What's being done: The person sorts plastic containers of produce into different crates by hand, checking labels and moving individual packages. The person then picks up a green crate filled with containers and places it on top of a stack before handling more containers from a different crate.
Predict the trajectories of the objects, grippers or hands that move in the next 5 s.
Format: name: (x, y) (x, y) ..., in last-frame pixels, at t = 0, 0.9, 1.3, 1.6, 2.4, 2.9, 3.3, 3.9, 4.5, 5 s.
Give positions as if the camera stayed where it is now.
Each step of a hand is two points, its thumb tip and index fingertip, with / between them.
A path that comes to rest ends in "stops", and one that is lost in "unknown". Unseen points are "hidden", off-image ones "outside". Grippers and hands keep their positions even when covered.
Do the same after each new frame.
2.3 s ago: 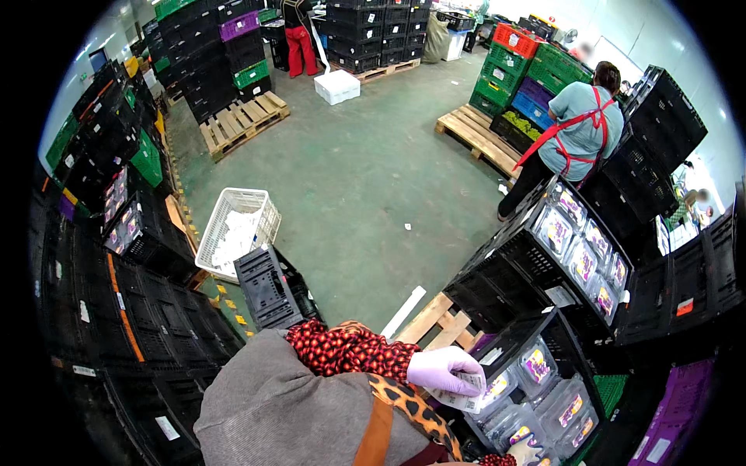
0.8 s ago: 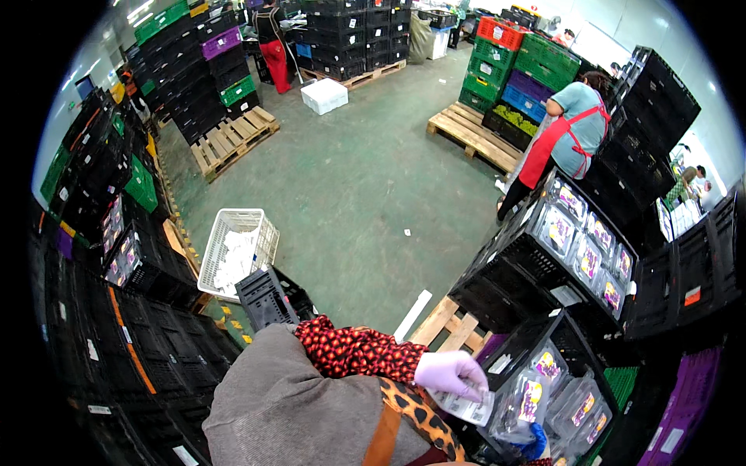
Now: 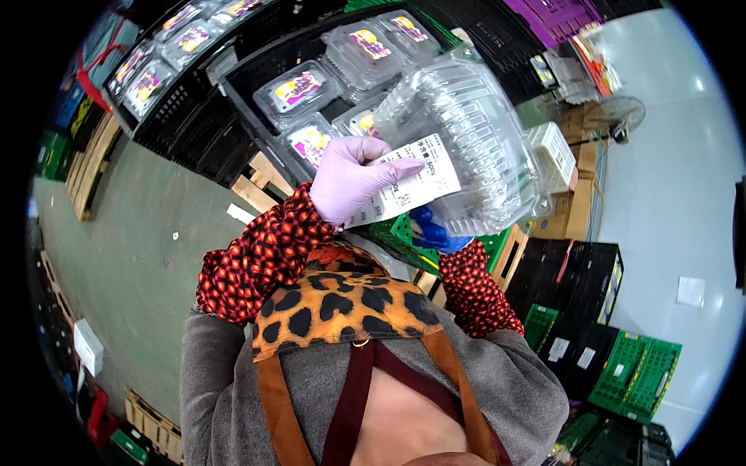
strip of white printed labels: (417, 177) (369, 247) (371, 242) (349, 234) (308, 212) (268, 217) (255, 221) (239, 224) (324, 139) (401, 172)
clear plastic fruit container: (464, 146) (457, 231) stops
clear plastic fruit container: (365, 54) (365, 54) (365, 54) (363, 51) (315, 68) (315, 65) (324, 59) (352, 55) (416, 73) (453, 146)
left hand: (408, 172)/(404, 173) (362, 244)/(371, 234) (368, 240)/(374, 238) (342, 235)/(340, 232) (306, 212)/(305, 193) (265, 219)/(262, 195) (253, 221)/(250, 196) (229, 224)/(229, 209) (308, 139)/(313, 140) (400, 165)/(397, 162)
right hand: (423, 187)/(404, 182) (466, 244)/(458, 244) (475, 167)/(483, 164) (368, 52)/(384, 39) (343, 66)/(331, 63) (324, 69)/(315, 74) (322, 54)/(314, 63) (336, 41)/(323, 56) (432, 124)/(378, 137) (435, 192)/(403, 180)

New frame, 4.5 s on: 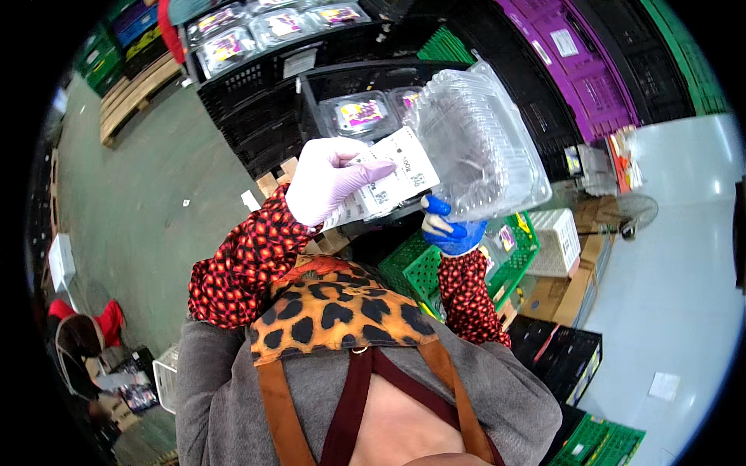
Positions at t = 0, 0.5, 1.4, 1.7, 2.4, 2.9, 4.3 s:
strip of white printed labels: (399, 175) (443, 223) (396, 270) (394, 277) (362, 269) (338, 255) (375, 170)
clear plastic fruit container: (480, 142) (497, 214) (493, 218) (479, 209) hidden hidden hidden
clear plastic fruit container: (463, 94) (463, 94) (463, 94) (463, 94) (462, 96) (395, 115) (463, 128)
left hand: (387, 170)/(387, 172) (445, 217)/(441, 213) (395, 262)/(392, 261) (393, 278)/(389, 266) (355, 262)/(356, 262) (327, 247)/(332, 246) (367, 157)/(372, 155)
right hand: (478, 189)/(430, 186) (462, 249)/(437, 230) (492, 237)/(481, 230) (477, 226)/(467, 226) (477, 96)/(489, 96) (426, 114)/(435, 104) (475, 165)/(430, 181)

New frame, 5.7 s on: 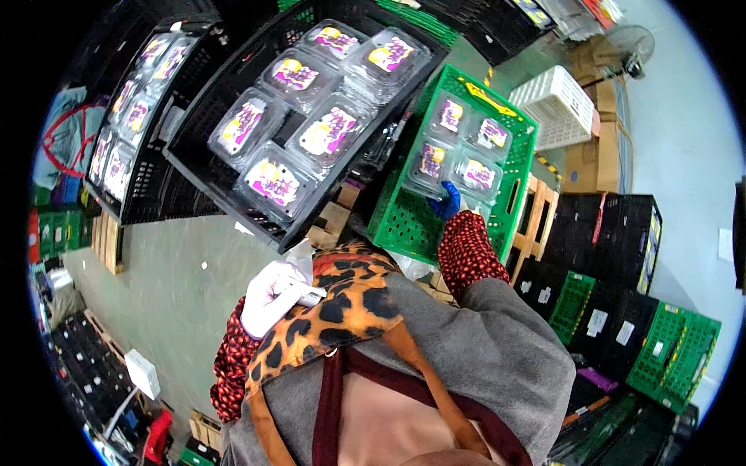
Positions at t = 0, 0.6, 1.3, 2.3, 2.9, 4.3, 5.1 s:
strip of white printed labels: (307, 294) (303, 295) (286, 288) (290, 266) (279, 240) (334, 308) (318, 294)
clear plastic fruit container: (387, 61) (387, 61) (391, 64) (358, 84) (319, 102) (472, 217) (401, 230)
left hand: (298, 291)/(299, 281) (295, 294)/(296, 290) (278, 286)/(271, 281) (277, 269)/(281, 259) (266, 244)/(271, 242) (341, 310)/(337, 306) (313, 291)/(311, 287)
right hand: (443, 184)/(434, 196) (402, 40)/(378, 26) (414, 23)/(425, 31) (399, 63)/(355, 56) (386, 83)/(329, 54) (505, 217)/(492, 212) (370, 123)/(361, 116)

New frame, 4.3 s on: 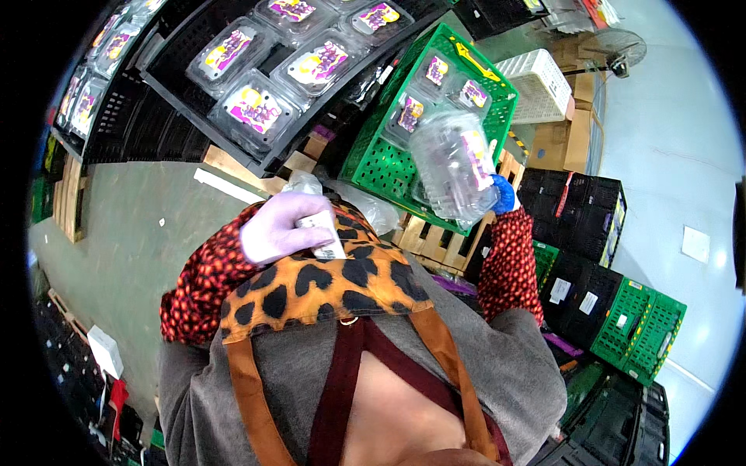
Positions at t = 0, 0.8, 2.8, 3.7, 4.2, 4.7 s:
strip of white printed labels: (324, 235) (305, 220) (224, 140) (319, 179) (303, 216) (287, 220)
clear plastic fruit container: (455, 167) (389, 170) stops
clear plastic fruit container: (318, 64) (318, 64) outside (473, 105) (461, 95) hidden
left hand: (334, 237)/(326, 234) (299, 217)/(296, 212) (219, 139)/(223, 135) (334, 140)/(315, 172) (290, 215)/(301, 204) (285, 217)/(294, 206)
right hand: (488, 170)/(474, 165) (373, 54)/(364, 47) outside (471, 134)/(435, 118) (480, 108)/(462, 100) (443, 15)/(457, 9)

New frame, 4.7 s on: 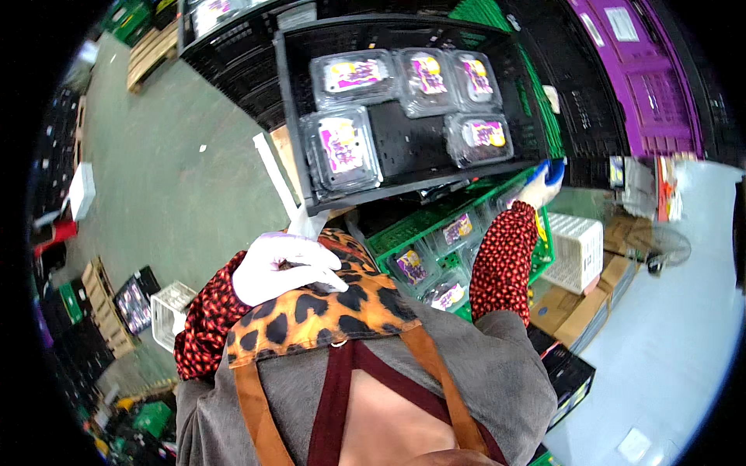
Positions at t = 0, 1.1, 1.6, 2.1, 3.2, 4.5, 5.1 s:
strip of white printed labels: (321, 276) (291, 196) (371, 211) (326, 280) (282, 245) (397, 233) (321, 284)
clear plastic fruit container: (342, 147) (428, 104) (459, 186) (512, 265) (516, 204) stops
clear plastic fruit container: (353, 76) (353, 76) (353, 76) (353, 76) (354, 76) (475, 237) (479, 296)
left hand: (320, 273)/(332, 269) (287, 182)/(297, 180) (389, 204)/(385, 199) (321, 279)/(331, 277) (275, 234)/(278, 234) (418, 231)/(410, 223) (319, 293)/(332, 281)
right hand: (537, 163)/(551, 164) (466, 147)/(419, 154) (388, 215)/(396, 187) (504, 297)/(494, 265) (352, 78)/(341, 88) (447, 252)/(408, 228) (486, 311)/(476, 294)

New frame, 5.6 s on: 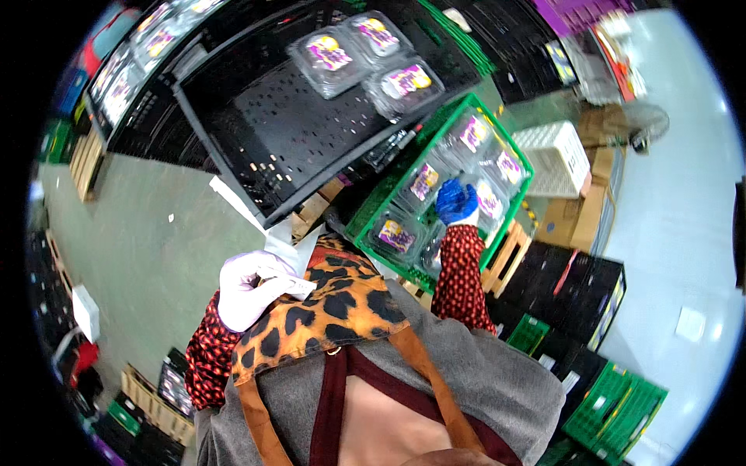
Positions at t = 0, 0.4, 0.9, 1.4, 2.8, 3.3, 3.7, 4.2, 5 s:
strip of white printed labels: (294, 285) (262, 289) (234, 305) (225, 301) (281, 297) (277, 299) (265, 298) (248, 255) (215, 240)
clear plastic fruit container: (329, 58) (327, 59) (327, 55) (333, 60) (450, 240) (427, 198) (422, 190) (422, 190) hidden
clear plastic fruit container: (377, 36) (377, 36) (377, 36) (377, 36) (377, 36) (377, 36) (377, 36) (372, 39) (288, 103)
left hand: (289, 280)/(286, 275) (250, 283)/(250, 290) (222, 311)/(238, 303) (211, 294)/(217, 286) (275, 295)/(276, 285) (264, 299)/(269, 290) (268, 303)/(267, 294) (239, 254)/(240, 239) (197, 239)/(199, 222)
right hand: (467, 184)/(456, 177) (350, 52)/(344, 72) (338, 54)/(354, 62) (369, 39)/(353, 51) (495, 252)/(477, 232) (441, 217)/(435, 206) (430, 207)/(419, 208) (395, 31)/(406, 27) (304, 101)/(307, 108)

